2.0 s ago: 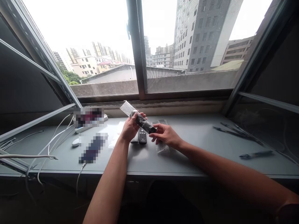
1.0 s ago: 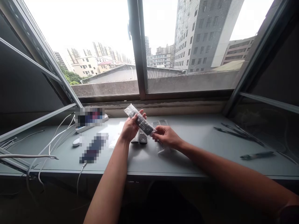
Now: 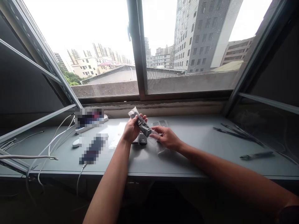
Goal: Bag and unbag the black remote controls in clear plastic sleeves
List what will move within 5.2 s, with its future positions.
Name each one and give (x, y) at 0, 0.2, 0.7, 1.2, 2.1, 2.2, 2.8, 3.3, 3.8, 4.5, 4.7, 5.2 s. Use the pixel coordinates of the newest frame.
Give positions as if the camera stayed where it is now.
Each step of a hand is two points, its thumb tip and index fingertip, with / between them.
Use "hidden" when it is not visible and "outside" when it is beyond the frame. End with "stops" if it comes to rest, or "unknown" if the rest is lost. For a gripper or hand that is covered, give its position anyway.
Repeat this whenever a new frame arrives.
black remote control: (142, 124) (144, 126) (143, 127) (145, 122) (146, 124) (146, 123) (149, 133) stops
clear plastic sleeve: (143, 124) (145, 125) (143, 127) (147, 124) (146, 124) (147, 124) (150, 137) (150, 140) stops
clear plastic sleeve: (115, 137) (115, 137) (115, 137) (115, 137) (115, 137) (115, 137) (115, 137) (121, 129) (140, 120) (137, 122) (134, 119) (132, 119)
left hand: (138, 116)/(138, 113) (143, 118)/(144, 116) (138, 116)/(137, 112) (141, 116)/(141, 117) (142, 116)/(143, 118) (140, 116)/(141, 121) (133, 122)/(134, 124) (131, 125)/(128, 121) (137, 114)/(134, 108) (146, 121)/(148, 119) (139, 117)/(140, 115) (142, 117)/(140, 115)
right hand: (150, 136)/(148, 131) (150, 136)/(151, 136) (148, 140)/(149, 135) (154, 130)/(160, 138) (151, 135)/(150, 122) (151, 134)/(151, 121) (150, 136)/(148, 137) (152, 131)/(151, 134) (150, 136)/(150, 123) (157, 130)/(149, 123) (157, 130)/(152, 120) (155, 130)/(151, 125)

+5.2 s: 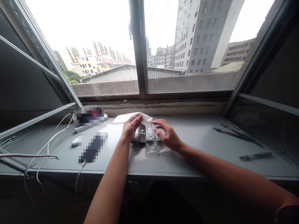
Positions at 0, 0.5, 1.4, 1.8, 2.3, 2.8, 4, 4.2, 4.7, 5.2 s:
clear plastic sleeve: (133, 118) (134, 118) (134, 118) (135, 119) (135, 119) (136, 119) (144, 118) (142, 121) (141, 123) (140, 126)
left hand: (142, 116)/(140, 114) (141, 116)/(139, 114) (144, 117)/(142, 115) (145, 118)/(144, 116) (145, 120)/(145, 117) (146, 121)/(146, 118) (133, 113)/(137, 110) (134, 113)/(139, 112) (134, 114)/(138, 114) (122, 117)/(128, 114)
right hand: (155, 129)/(151, 124) (155, 128)/(153, 119) (154, 129)/(152, 121) (154, 129)/(152, 121) (154, 129)/(150, 121) (153, 129)/(148, 124) (152, 135)/(146, 125) (150, 143)/(144, 129) (149, 145)/(143, 129) (147, 150)/(141, 134)

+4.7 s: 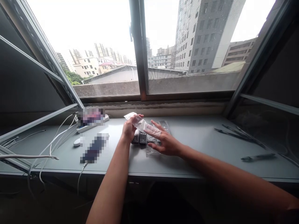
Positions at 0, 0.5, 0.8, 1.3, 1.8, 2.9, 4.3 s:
black remote control: (143, 137) (143, 137) (143, 137) (143, 137) (145, 142) (154, 126) (157, 128)
clear plastic sleeve: (142, 124) (141, 127) (139, 123) (124, 119) (123, 121) stops
left hand: (135, 115)/(139, 115) (123, 117)/(129, 115) (119, 113)/(130, 114) (127, 114)/(128, 116) (122, 116)/(123, 117) stops
right hand: (150, 146)/(144, 130) (148, 151)/(142, 135) (147, 147)/(144, 129) (148, 144)/(143, 130) (146, 159)/(139, 146) (158, 125)/(157, 133) (159, 123)/(155, 123)

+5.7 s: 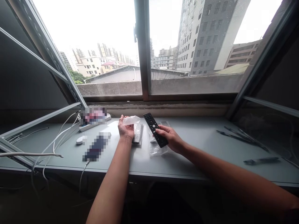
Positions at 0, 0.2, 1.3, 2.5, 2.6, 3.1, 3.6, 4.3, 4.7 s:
black remote control: (156, 129) (154, 134) (151, 125) (147, 124) (148, 123) (144, 126) (147, 125) (150, 124) (148, 126)
clear plastic sleeve: (127, 121) (128, 121) (134, 110) (139, 111) (139, 111) (140, 120) (144, 120) (148, 122) (149, 127)
left hand: (123, 116)/(124, 117) (127, 115)/(125, 116) (145, 118)/(144, 113) (144, 117)/(144, 115) (147, 118)/(147, 116) (137, 115)/(138, 112) (144, 118)/(145, 114) (147, 119)/(152, 117) (145, 118)/(148, 115)
right hand: (156, 130)/(153, 131) (155, 133)/(153, 137) (154, 134)/(154, 124) (152, 137)/(154, 121) (152, 137)/(153, 121) (150, 141)/(153, 138) (151, 138)/(152, 137) (156, 137)/(159, 142) (153, 138)/(158, 143)

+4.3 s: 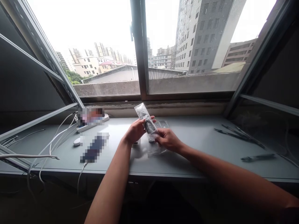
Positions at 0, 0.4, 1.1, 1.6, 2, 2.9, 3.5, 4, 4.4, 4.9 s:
black remote control: (148, 123) (146, 126) (138, 120) (145, 124) (146, 124) (145, 133) (145, 133) (145, 133) (145, 133) hidden
clear plastic sleeve: (146, 121) (146, 127) (142, 122) (148, 127) (147, 129) (146, 140) (146, 140) (146, 140) (146, 140) hidden
black remote control: (164, 126) (164, 126) (164, 126) (164, 126) (164, 126) (164, 126) (164, 126) (167, 130) (168, 126) (149, 132)
clear plastic sleeve: (164, 124) (164, 124) (164, 124) (164, 124) (164, 124) (164, 124) (164, 124) (169, 134) (170, 129) (151, 138)
left hand: (145, 119)/(149, 117) (143, 118)/(146, 114) (134, 114)/(135, 113) (141, 115)/(142, 115) (144, 117)/(143, 119) (140, 125)/(141, 125) (142, 121)/(144, 123) (141, 123)/(142, 127) (142, 120)/(143, 122) (150, 121)/(148, 124)
right hand: (153, 137)/(157, 141) (151, 138)/(156, 143) (157, 126)/(153, 132) (150, 135)/(152, 144) (149, 144)/(146, 145) (153, 135)/(151, 134) (163, 129)/(166, 123) (165, 127)/(163, 122) (169, 121)/(166, 117) (153, 131)/(152, 125)

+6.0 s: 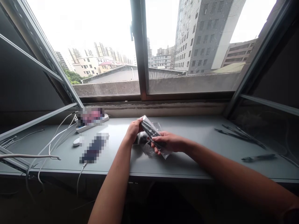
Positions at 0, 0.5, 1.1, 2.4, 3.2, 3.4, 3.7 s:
black remote control: (152, 133) (154, 135) (157, 137) (164, 139) (161, 143) (162, 147) (162, 143)
clear plastic sleeve: (155, 136) (151, 132) (150, 127) (139, 122) (141, 129) (140, 134) (140, 127)
left hand: (143, 117)/(147, 121) (144, 116)/(147, 122) (146, 118)/(150, 124) (137, 115)/(142, 116) (139, 117)/(144, 117) (131, 117)/(137, 116) (135, 114)/(140, 117)
right hand: (152, 139)/(153, 142) (152, 138)/(153, 141) (152, 136)/(153, 141) (153, 132)/(153, 138) (151, 143)/(144, 142) (153, 150)/(145, 149) (153, 142)/(145, 140)

